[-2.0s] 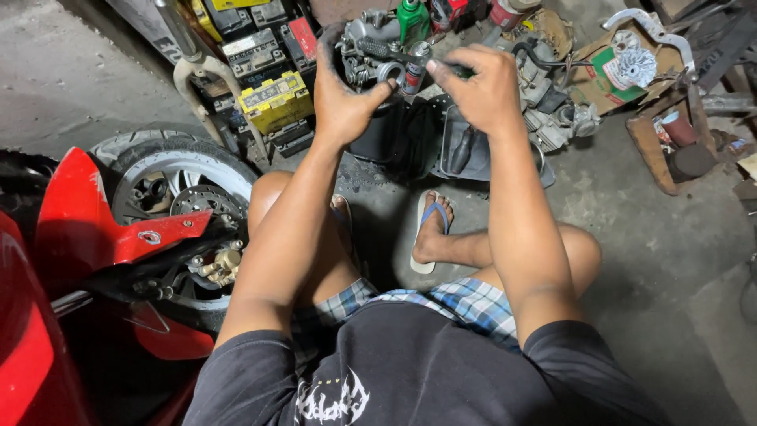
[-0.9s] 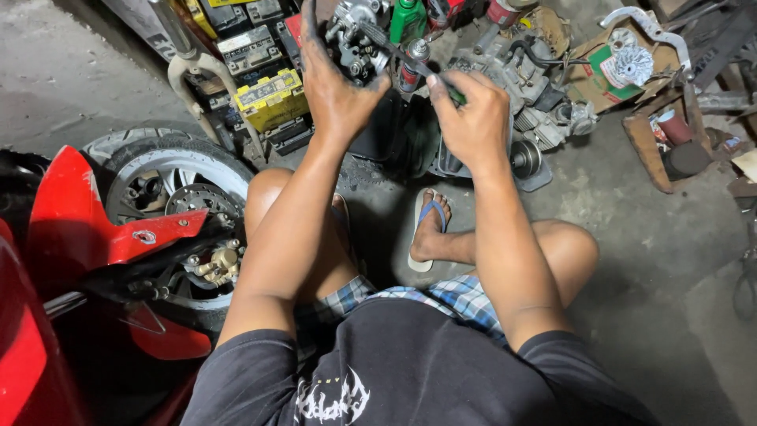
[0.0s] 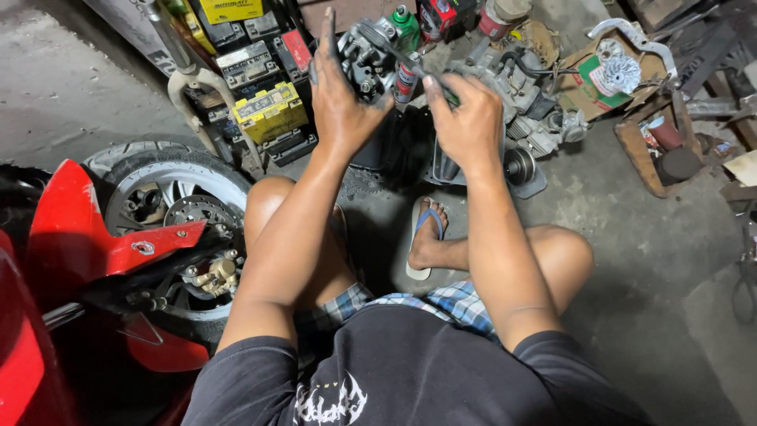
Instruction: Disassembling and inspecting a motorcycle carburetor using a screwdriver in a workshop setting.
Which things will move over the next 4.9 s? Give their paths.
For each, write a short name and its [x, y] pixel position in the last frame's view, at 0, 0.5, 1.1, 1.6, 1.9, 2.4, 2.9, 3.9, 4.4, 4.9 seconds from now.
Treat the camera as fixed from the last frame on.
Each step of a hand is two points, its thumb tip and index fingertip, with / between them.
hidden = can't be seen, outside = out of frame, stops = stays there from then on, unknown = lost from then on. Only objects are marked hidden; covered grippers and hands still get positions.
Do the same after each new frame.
silver motorcycle carburetor: [367, 59] [365, 59] [366, 57] [371, 53] [376, 51] [377, 58] [376, 54] [373, 53] [390, 62] [396, 59]
green-handled wire brush: [412, 66] [422, 71] [417, 65] [443, 45] [461, 24] [453, 34] [457, 33] [463, 35] stops
left hand: [389, 86]/[328, 25] [392, 83]/[321, 22] [389, 88]/[324, 27] [391, 87]/[325, 30] [390, 93]/[335, 31] [392, 95]/[335, 38] [394, 91]/[339, 36] [396, 87]/[337, 34] [400, 99]/[349, 42] [406, 97]/[363, 40]
right hand: [430, 85]/[442, 79] [439, 88]/[451, 82] [436, 85]/[443, 82] [459, 60]/[470, 60] [473, 29]/[488, 12] [468, 41]/[482, 20] [475, 39]/[492, 25] [483, 44]/[501, 31] [479, 39]/[492, 24] [483, 37]/[498, 26]

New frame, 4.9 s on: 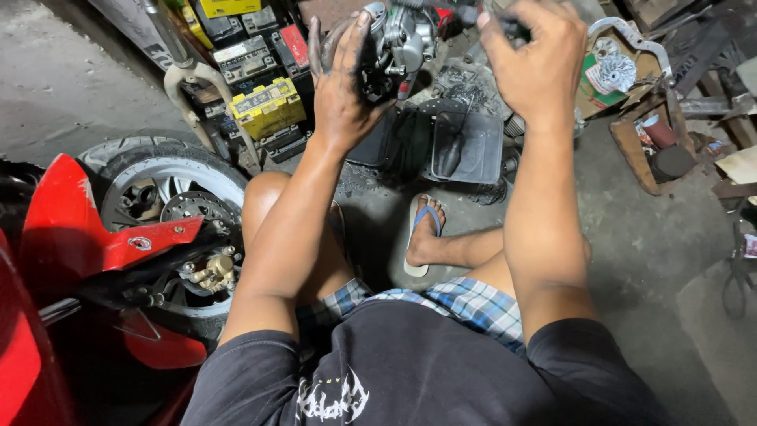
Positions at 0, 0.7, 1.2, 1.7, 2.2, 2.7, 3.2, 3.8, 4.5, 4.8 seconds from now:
silver motorcycle carburetor: [396, 45] [385, 45] [375, 58] [384, 68] [386, 69] [375, 79] [367, 77] stops
green-handled wire brush: [466, 14] [468, 23] [471, 30] [440, 48] [440, 66] [438, 106] [402, 142] [425, 63] [437, 66] [428, 74]
left hand: [405, 86]/[362, 25] [397, 88]/[328, 12] [370, 84]/[345, 29] [350, 57]/[377, 52] [360, 61]/[379, 62] [341, 76]/[363, 78] [337, 80]/[358, 71] [351, 86]/[357, 79] [360, 92]/[353, 71] [356, 91]/[361, 79]
right hand: [486, 22]/[502, 10] [490, 34]/[498, 26] [489, 38]/[494, 36] [452, 54]/[460, 52] [453, 83]/[455, 84] [442, 116]/[445, 113] [415, 150]/[412, 142] [440, 73]/[451, 88] [454, 79]/[462, 86] [443, 84]/[453, 86]

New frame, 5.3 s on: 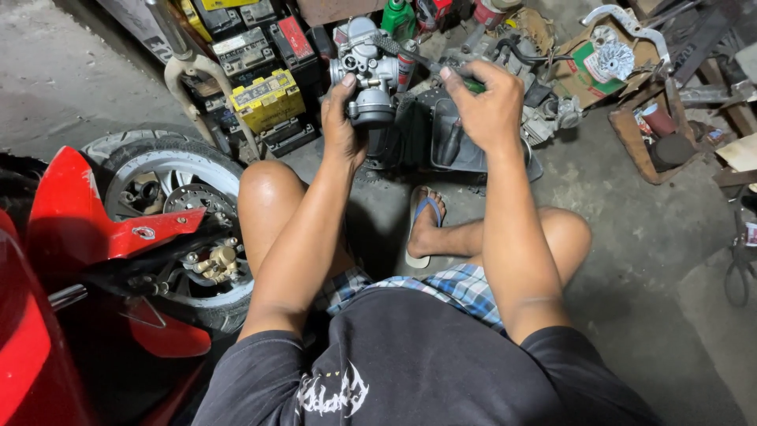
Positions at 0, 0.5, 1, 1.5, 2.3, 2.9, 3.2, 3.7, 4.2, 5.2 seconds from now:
silver motorcycle carburetor: [365, 69] [370, 62] [370, 62] [369, 63] [352, 54] [357, 57] [353, 55] [350, 54] stops
left hand: [346, 83]/[359, 77] [362, 79]/[353, 58] [362, 79]/[354, 56] [363, 81]/[352, 56] [346, 73]/[328, 51] [346, 77]/[339, 53] [340, 74]/[336, 51] [341, 73]/[337, 55] [339, 74]/[335, 52] [318, 66]/[335, 55]
right hand: [449, 75]/[460, 76] [445, 77]/[462, 76] [443, 78]/[456, 83] [442, 81]/[454, 83] [449, 78]/[464, 81] [453, 72]/[468, 77] [452, 85]/[469, 83] [448, 86]/[465, 88] [442, 89]/[459, 92] [459, 79]/[461, 84]

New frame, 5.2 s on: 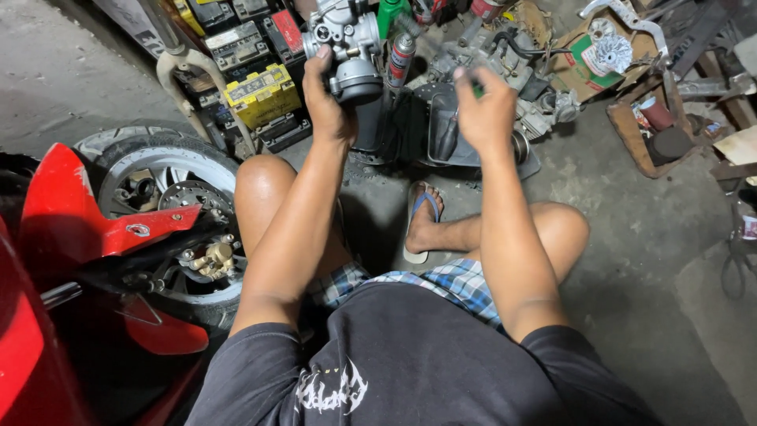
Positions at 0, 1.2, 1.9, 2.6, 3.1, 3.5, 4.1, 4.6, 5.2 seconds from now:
green-handled wire brush: [444, 57] [447, 49] [420, 59] [421, 62] [425, 60] [423, 66] [430, 59] [432, 54] [435, 52]
left hand: [317, 59]/[335, 49] [320, 40]/[352, 19] [326, 41]/[353, 37] [335, 45]/[332, 13] [334, 49]/[333, 11] [336, 50]/[334, 17] [379, 61]/[317, 11] [394, 69]/[319, 12] [403, 75]/[322, 8]
right hand: [460, 73]/[462, 78] [458, 73]/[456, 77] [435, 72]/[442, 71] [434, 76]/[441, 73] [441, 72]/[448, 75] [437, 79]/[443, 80] [447, 75]/[457, 73] [450, 71]/[459, 68] [449, 66]/[457, 66]

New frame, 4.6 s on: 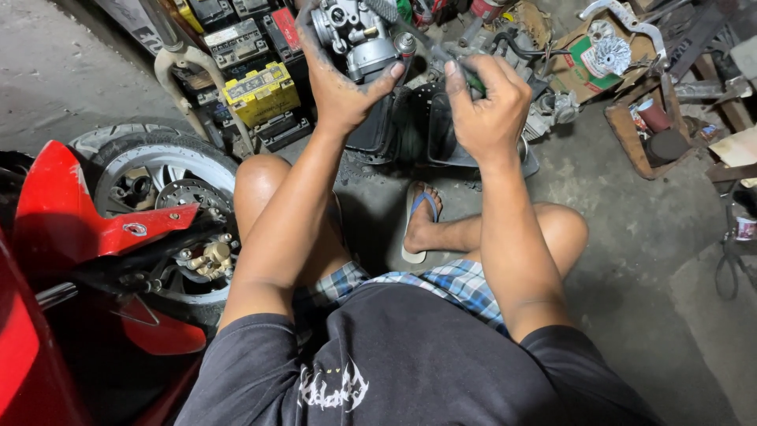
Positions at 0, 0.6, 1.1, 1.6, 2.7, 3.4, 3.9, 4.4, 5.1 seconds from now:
silver motorcycle carburetor: [357, 33] [363, 36] [377, 46] [384, 47] [378, 43] [370, 29] [379, 35] [374, 21] [379, 17]
green-handled wire brush: [435, 51] [438, 48] [433, 47] [446, 43] [438, 53] [450, 46] [447, 55] [440, 51] [431, 62]
left hand: [396, 66]/[321, 8] [405, 72]/[323, 4] [416, 85]/[339, 7] [420, 84]/[349, 10] [418, 77]/[341, 6] [405, 69]/[335, 6] [414, 71]/[361, 23] [393, 46]/[353, 10] [359, 18]/[363, 28]
right hand: [453, 68]/[462, 65] [452, 63]/[460, 63] [449, 64]/[458, 58] [464, 59]/[475, 61] [457, 71]/[467, 68] [469, 70]/[478, 72] [466, 64]/[469, 75] [457, 70]/[457, 61] [450, 83]/[443, 76]

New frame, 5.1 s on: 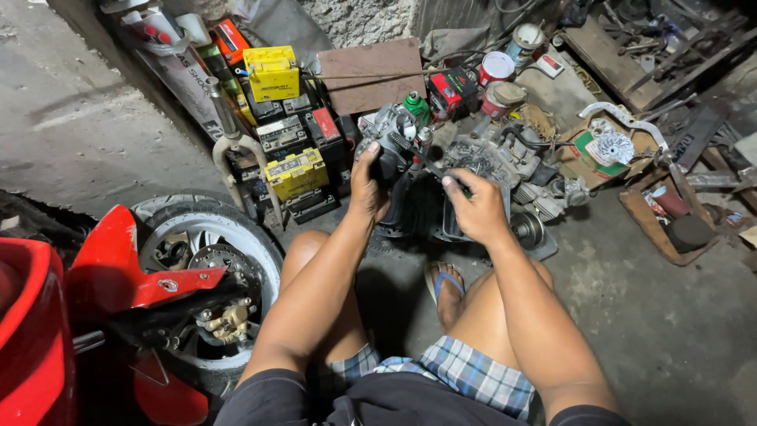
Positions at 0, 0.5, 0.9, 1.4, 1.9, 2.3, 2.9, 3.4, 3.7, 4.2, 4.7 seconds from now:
silver motorcycle carburetor: [390, 140] [384, 140] [389, 130] [387, 116] [380, 147] [384, 144] [373, 134] stops
green-handled wire brush: [433, 169] [434, 171] [437, 165] [456, 153] [423, 200] [415, 213] [452, 153] [430, 160] [425, 164] [418, 172] [418, 171]
left hand: [375, 141]/[378, 147] [367, 136]/[378, 137] [355, 126]/[378, 127] [353, 107]/[364, 111] [358, 135]/[359, 144] [368, 136]/[365, 142] [336, 125]/[361, 127] [373, 135]/[368, 139] [371, 133]/[363, 138] [370, 134]/[361, 139] [360, 132]/[361, 143]
right hand: [449, 184]/[444, 179] [448, 184]/[445, 183] [453, 181]/[450, 183] [471, 168]/[462, 186] [435, 213]/[438, 203] [424, 218]/[427, 215] [461, 163]/[465, 181] [439, 169]/[444, 175] [435, 175]/[439, 175] [430, 184]/[433, 182] [429, 182]/[432, 179]

